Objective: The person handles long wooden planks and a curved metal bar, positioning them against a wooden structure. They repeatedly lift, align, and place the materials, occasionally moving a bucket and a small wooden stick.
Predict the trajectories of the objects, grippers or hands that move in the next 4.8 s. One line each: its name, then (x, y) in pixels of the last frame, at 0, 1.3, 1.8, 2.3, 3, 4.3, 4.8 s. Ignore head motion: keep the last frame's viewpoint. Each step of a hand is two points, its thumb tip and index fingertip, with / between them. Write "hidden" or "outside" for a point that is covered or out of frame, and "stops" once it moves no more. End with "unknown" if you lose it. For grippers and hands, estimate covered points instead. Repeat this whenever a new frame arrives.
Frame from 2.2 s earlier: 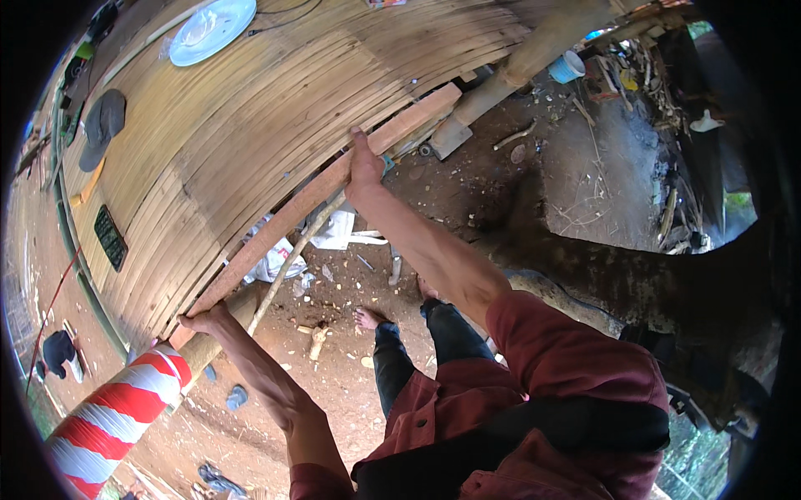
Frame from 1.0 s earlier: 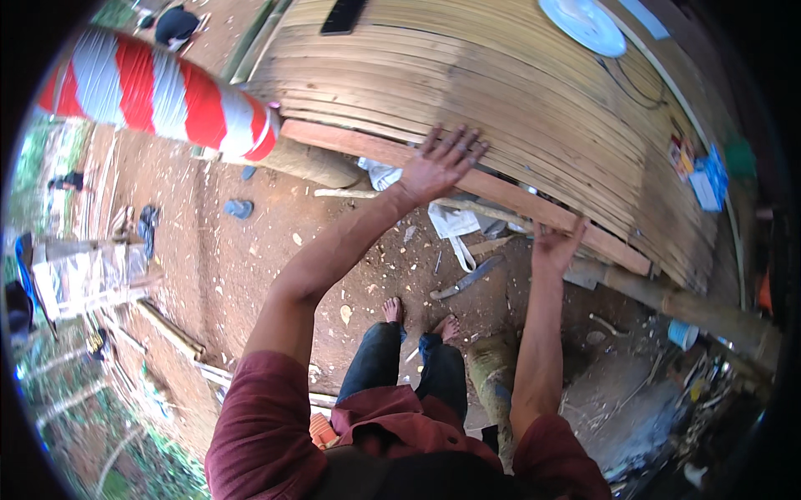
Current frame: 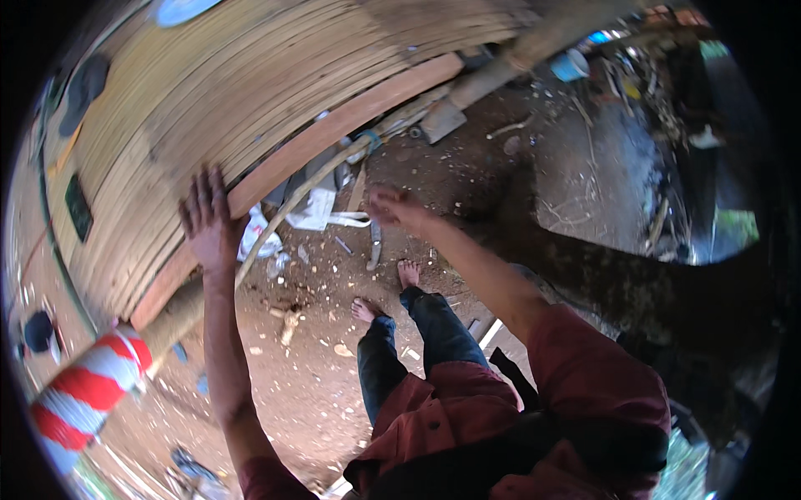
long reddish wooden plank: (285, 160) (290, 141) (315, 192) (379, 334) (522, 335) (569, 291) (596, 253)
left hand: (246, 209)/(216, 168) (247, 212)/(205, 178) (270, 246)/(259, 217) (358, 360)/(349, 338) (515, 352)/(514, 333) (574, 307)/(566, 301) (605, 267)/(595, 263)
right hand: (374, 198)/(371, 195) (456, 218)/(455, 216) (447, 330)/(448, 323) (464, 386)/(462, 383) (519, 404)/(517, 401) (638, 257)/(634, 255) (646, 178)/(644, 175)

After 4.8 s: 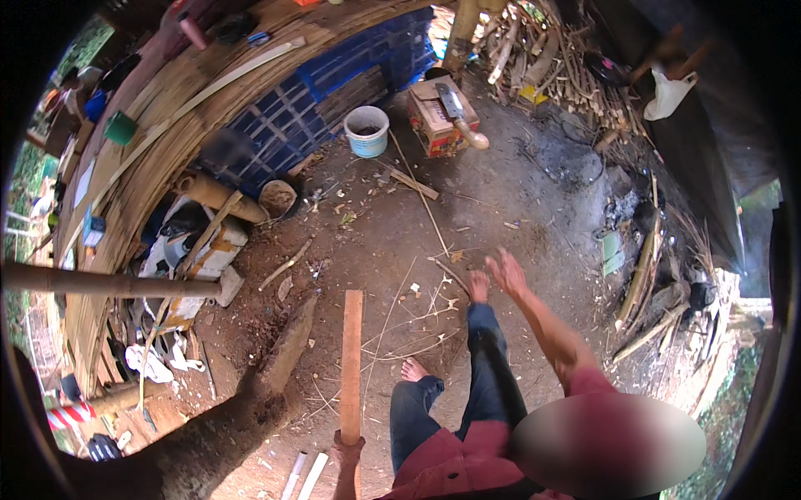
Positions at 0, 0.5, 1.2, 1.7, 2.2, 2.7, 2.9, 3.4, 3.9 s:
long reddish wooden plank: (350, 419) (405, 368) (470, 382) (459, 367) (461, 348) (483, 377) (495, 404) (498, 469) (480, 499)
sheathed machete with curved wooden handle: (458, 115) (458, 115) (462, 140) (418, 183) (414, 178) (443, 150) (443, 167) (441, 237) (362, 354)
left hand: (364, 439)/(345, 432) (425, 387)/(404, 387) (489, 384)/(469, 399) (479, 364)/(472, 376) (480, 343)/(480, 356) (494, 372)/(497, 377) (506, 398)/(505, 401) (510, 466)/(506, 468) (482, 498)/(488, 494)
right hand: (488, 260)/(498, 249) (444, 147)/(455, 131) (478, 163)/(482, 156) (439, 199)/(437, 189) (432, 193)/(434, 178) (459, 149)/(450, 142) (464, 166)/(454, 158) (467, 242)/(458, 227) (378, 337)/(387, 328)

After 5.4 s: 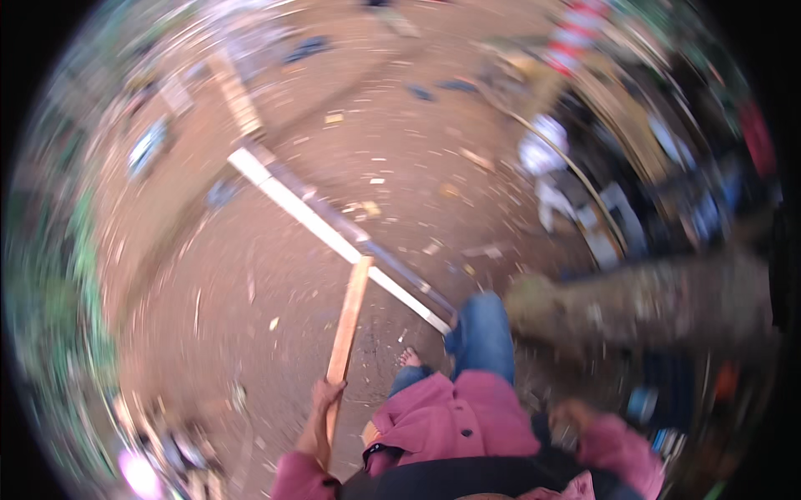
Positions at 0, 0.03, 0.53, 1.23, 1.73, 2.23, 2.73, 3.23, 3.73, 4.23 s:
long reddish wooden plank: (337, 372) (338, 369) (376, 266) (505, 129) (586, 133) (599, 143) (585, 125) (581, 117) (589, 122) (600, 123)
sheathed machete with curved wooden handle: hidden hidden (505, 357) (517, 290) (557, 237) (561, 261) hidden hidden hidden (564, 254)
left hand: (348, 382)/(330, 379) (348, 383)/(332, 379) (375, 286)/(361, 271) (486, 129)/(490, 117) (573, 132)/(588, 124) (584, 138)/(599, 131) (584, 133)/(594, 125) (588, 135)/(596, 127) (594, 138)/(600, 130) (558, 90)/(550, 77)
right hand: (535, 390)/(538, 387) (534, 392)/(537, 388) (510, 376)/(515, 376) (503, 301)/(507, 315) (544, 237)/(544, 248) (545, 256)/(545, 265) (565, 230)/(570, 232) (590, 163)/(595, 160) (600, 137)/(606, 128) (609, 146)/(613, 129)

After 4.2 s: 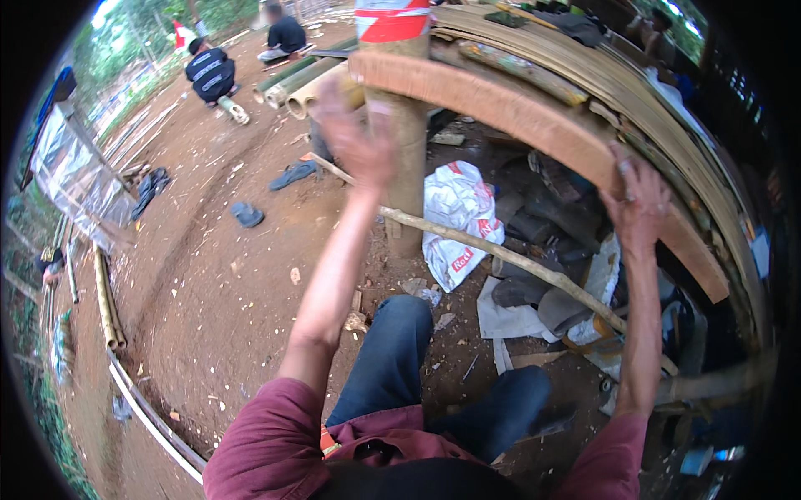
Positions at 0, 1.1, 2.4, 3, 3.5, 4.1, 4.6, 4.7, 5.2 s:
long reddish wooden plank: (563, 137) (626, 154) (637, 155) (638, 163) (637, 217) (648, 193) (612, 176) (609, 180) (602, 183)
left hand: (386, 101)/(340, 79) (472, 82)/(480, 42) (427, 57)/(444, 20) (519, 92)/(544, 61) (542, 135)/(575, 98) (559, 138)/(582, 100) (468, 66)/(466, 103) (468, 77)/(461, 109) (457, 90)/(461, 111)
right hand: (608, 194)/(613, 143) (645, 194)/(657, 157) (649, 186)/(666, 155) (657, 184)/(662, 163) (689, 207)/(735, 218) (721, 256)/(701, 262) (724, 261)/(707, 248) (723, 263)/(706, 251) (724, 259)/(705, 242)

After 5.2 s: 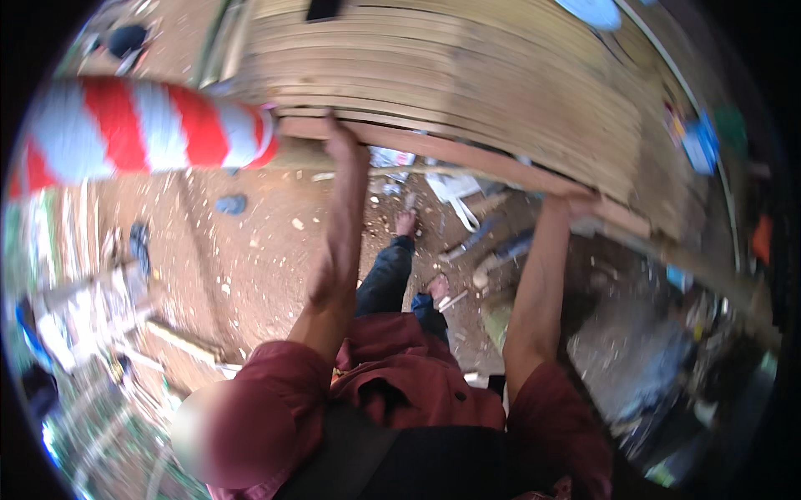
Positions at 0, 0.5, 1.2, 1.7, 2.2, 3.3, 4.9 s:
long reddish wooden plank: (463, 154) (491, 158) (503, 151) (502, 152) (481, 159) (490, 159) (483, 147)
left hand: (324, 113)/(337, 109) (320, 99)/(340, 89) unknown
right hand: (604, 185)/(593, 156) (588, 174)/(567, 169) (584, 166)/(557, 171) (581, 164)/(553, 170) (589, 182)/(579, 177) (600, 181)/(578, 174) (456, 318)/(471, 309)

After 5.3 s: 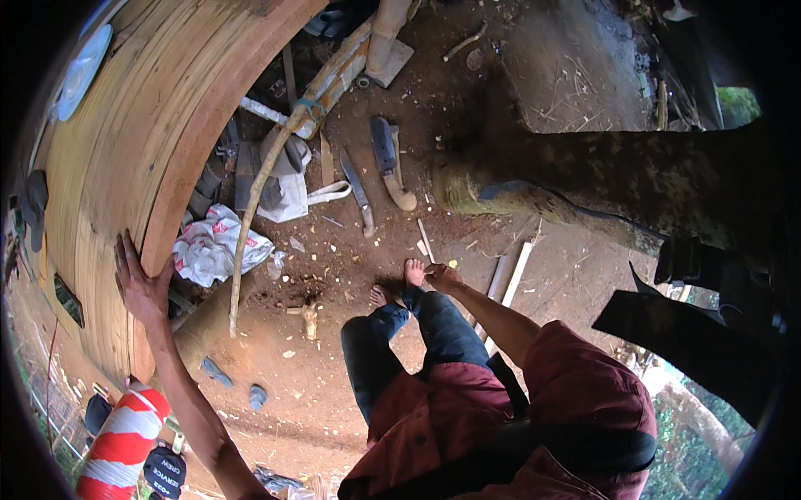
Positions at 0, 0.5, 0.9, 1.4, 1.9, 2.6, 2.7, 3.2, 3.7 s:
long reddish wooden plank: (175, 187) (194, 158) (180, 178) (182, 205) (354, 359) (522, 301) (534, 284) (574, 239) (584, 184)
left hand: (168, 253)/(125, 230) (172, 259)/(125, 238) (165, 247)/(124, 226) (177, 267)/(157, 244) (365, 372)/(346, 362) (526, 319)/(515, 308) (537, 305)/(526, 292) (581, 254)/(570, 247) (593, 195)/(583, 189)
right hand: (424, 277)/(423, 272) (402, 245)/(401, 238) (409, 277)/(408, 270) (494, 330)/(493, 325) (497, 366)/(495, 365) (577, 339)/(572, 335) (576, 338)/(571, 334) (634, 264)/(631, 261) (638, 163)/(634, 160)

